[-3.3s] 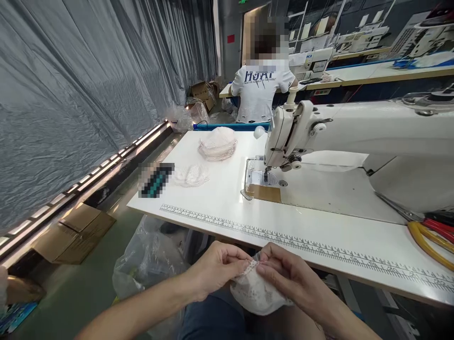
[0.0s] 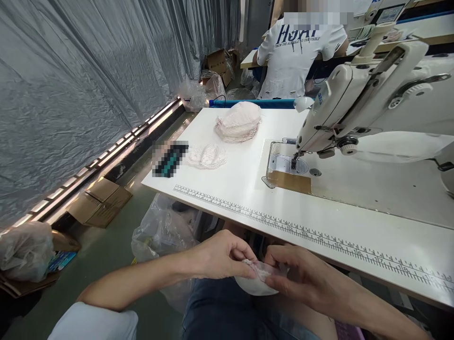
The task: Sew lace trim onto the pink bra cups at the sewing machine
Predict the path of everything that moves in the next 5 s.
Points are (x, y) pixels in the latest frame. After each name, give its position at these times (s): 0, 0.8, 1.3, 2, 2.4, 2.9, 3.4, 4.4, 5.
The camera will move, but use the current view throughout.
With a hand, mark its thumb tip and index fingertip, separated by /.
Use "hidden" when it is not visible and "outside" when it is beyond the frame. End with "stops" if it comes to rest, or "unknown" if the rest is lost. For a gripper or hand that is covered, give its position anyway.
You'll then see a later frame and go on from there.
pale pink bra cup with lace edge: (258, 279) (257, 280) (254, 283) (253, 268) (262, 281) (263, 291) (268, 296) (269, 294) (272, 293)
left hand: (261, 279)/(262, 273) (262, 279)/(258, 271) (257, 281)/(252, 274) (243, 258)/(242, 243) (259, 280)/(251, 277) (265, 293)/(261, 288) (264, 287)/(265, 297) (252, 301)/(259, 296) (259, 299)/(259, 291)
right hand: (267, 275)/(272, 280) (261, 267)/(270, 283) (260, 267)/(271, 283) (259, 263)/(262, 279) (269, 280)/(271, 292) (269, 285)/(269, 293) (266, 286)/(269, 294) (280, 283)/(295, 295) (280, 281)/(290, 290)

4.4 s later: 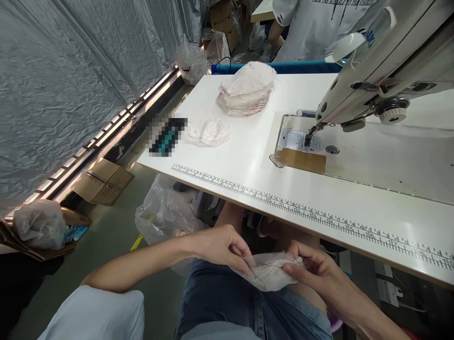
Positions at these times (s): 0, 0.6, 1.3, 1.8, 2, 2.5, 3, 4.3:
pale pink bra cup with lace edge: (270, 272) (273, 271) (271, 281) (269, 279) (267, 276) (269, 274) (262, 273) (257, 273)
left hand: (253, 278)/(259, 272) (259, 276)/(260, 268) (263, 268)/(262, 269) (255, 280)/(262, 276) (254, 280)/(262, 276) (255, 281)/(264, 274) (256, 278)/(257, 272) (249, 269)/(245, 268)
right hand: (282, 263)/(297, 273) (282, 260)/(292, 268) (261, 292)/(274, 294) (272, 274)/(275, 282) (272, 272)/(275, 280) (270, 270)/(275, 280) (272, 279)/(274, 273) (282, 289)/(284, 298)

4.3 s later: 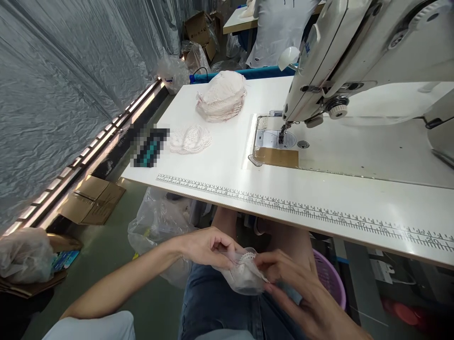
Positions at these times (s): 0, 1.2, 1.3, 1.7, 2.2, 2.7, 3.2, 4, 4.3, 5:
pale pink bra cup with lace edge: (244, 272) (247, 282) (246, 283) (246, 287) (243, 278) (249, 278) (246, 273) (246, 267) (246, 265) (251, 265)
left hand: (236, 270)/(233, 269) (235, 277)/(226, 276) (234, 279)/(225, 276) (233, 290)/(224, 285) (233, 280)/(225, 277) (237, 283)/(233, 281) (237, 274)/(236, 273) (237, 266)/(231, 262) (238, 264)/(232, 259) (235, 260)/(238, 266)
right hand: (269, 284)/(271, 293) (260, 267)/(253, 266) (261, 273)/(251, 268) (259, 262)/(263, 275) (263, 291)/(262, 274) (269, 275)/(271, 282) (268, 261)/(271, 269) (266, 270)/(265, 267) (260, 284)/(247, 268) (269, 273)/(267, 276)

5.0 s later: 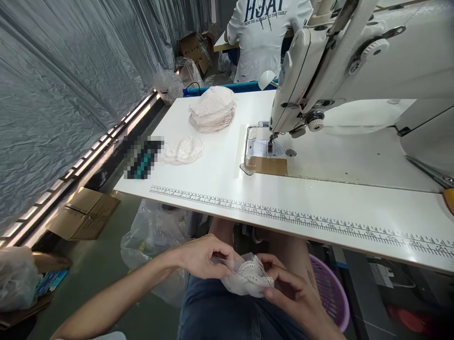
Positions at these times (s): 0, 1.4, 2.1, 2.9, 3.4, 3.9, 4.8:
pale pink bra cup with lace edge: (246, 277) (251, 292) (260, 292) (256, 286) stops
left hand: (230, 273)/(233, 279) (236, 288)/(238, 287) (259, 299)/(258, 293) (246, 295)/(251, 284) (250, 303)/(255, 287) (254, 292)/(248, 285) (244, 292)/(247, 285)
right hand: (264, 285)/(263, 288) (265, 282)/(267, 301) (262, 299)/(266, 298) (262, 287)/(265, 293) (253, 291)/(261, 300) (256, 288)/(263, 296) (268, 280)/(267, 284)

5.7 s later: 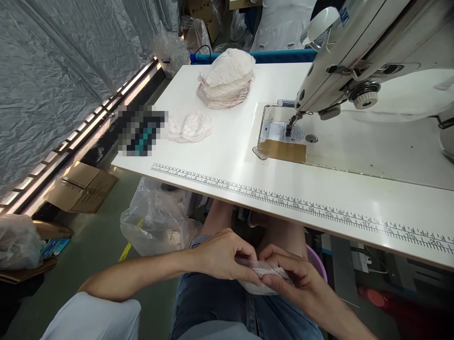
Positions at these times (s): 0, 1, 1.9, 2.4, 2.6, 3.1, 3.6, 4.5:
pale pink bra cup with lace edge: (262, 277) (264, 274) (264, 273) (265, 271) (265, 272) (265, 272) (263, 282) (275, 286)
left hand: (269, 287)/(255, 277) (266, 281)/(255, 272) (265, 276)/(259, 271) (267, 278)/(260, 272) (264, 274)/(256, 271) (269, 284)/(262, 266) (276, 293)/(266, 275) (286, 288)/(271, 277)
right hand: (262, 274)/(263, 287) (261, 272)/(262, 275) (263, 267)/(270, 281) (266, 275)/(268, 275) (266, 271)/(265, 275) (265, 269)/(268, 282) (265, 270)/(272, 286) (278, 278)/(292, 297)

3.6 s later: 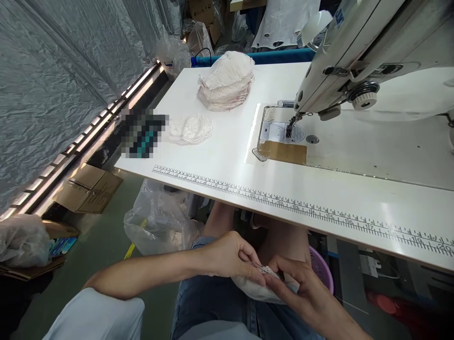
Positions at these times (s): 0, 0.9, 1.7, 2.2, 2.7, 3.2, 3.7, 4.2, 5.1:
pale pink bra cup with lace edge: (262, 284) (274, 289) (282, 293) (289, 299) (284, 297) (282, 293) (282, 293) (280, 288) (264, 271)
left hand: (274, 295)/(265, 277) (284, 291)/(269, 279) (296, 292)/(288, 281) (295, 291)/(289, 281) (296, 293)/(288, 282) (290, 295)/(284, 281) (288, 296)/(284, 284) (287, 298)/(283, 277) (281, 271)/(273, 246)
right hand: (264, 273)/(271, 289) (276, 281)/(291, 301) (289, 297)/(294, 300) (296, 285)/(309, 310) (291, 281)/(305, 304) (288, 284)/(291, 302) (287, 290)/(288, 297) (284, 286)/(290, 300) (275, 269)/(286, 271)

